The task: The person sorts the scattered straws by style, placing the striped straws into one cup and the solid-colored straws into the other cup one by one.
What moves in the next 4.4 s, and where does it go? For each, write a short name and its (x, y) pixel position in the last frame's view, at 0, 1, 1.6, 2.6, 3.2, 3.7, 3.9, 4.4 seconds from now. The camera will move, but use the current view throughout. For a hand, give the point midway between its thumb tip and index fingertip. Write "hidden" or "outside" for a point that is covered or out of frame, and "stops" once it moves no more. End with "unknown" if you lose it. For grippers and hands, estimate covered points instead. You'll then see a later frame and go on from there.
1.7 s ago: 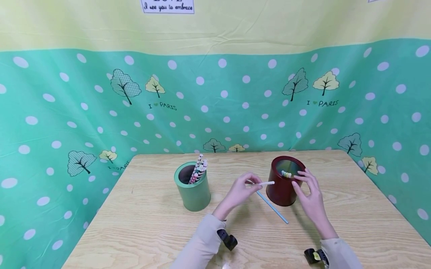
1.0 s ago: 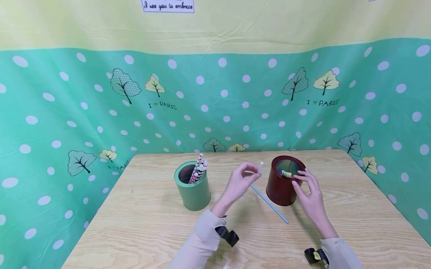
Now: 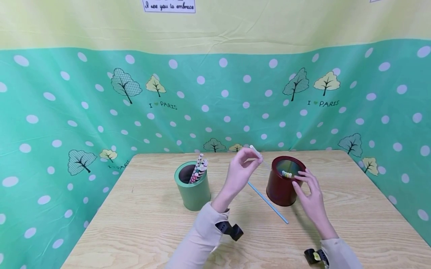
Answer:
white straw: (257, 154) (275, 164) (278, 167) (287, 171) stops
left hand: (259, 159) (271, 162) (275, 165) (271, 174) (270, 195) (270, 202) stops

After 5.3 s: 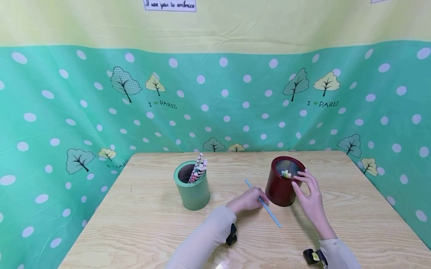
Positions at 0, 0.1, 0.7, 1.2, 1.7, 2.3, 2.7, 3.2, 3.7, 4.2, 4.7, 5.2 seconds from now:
blue straw: (262, 203) (261, 202) (261, 203) (260, 203) (260, 200) (258, 193) (258, 188) (259, 180) (259, 169) (261, 162) (267, 158) (275, 164)
left hand: (263, 207) (263, 207) (263, 209) (262, 210) (262, 205) (261, 197) (261, 192) (260, 182) (258, 171) (260, 162) (265, 158) (271, 160)

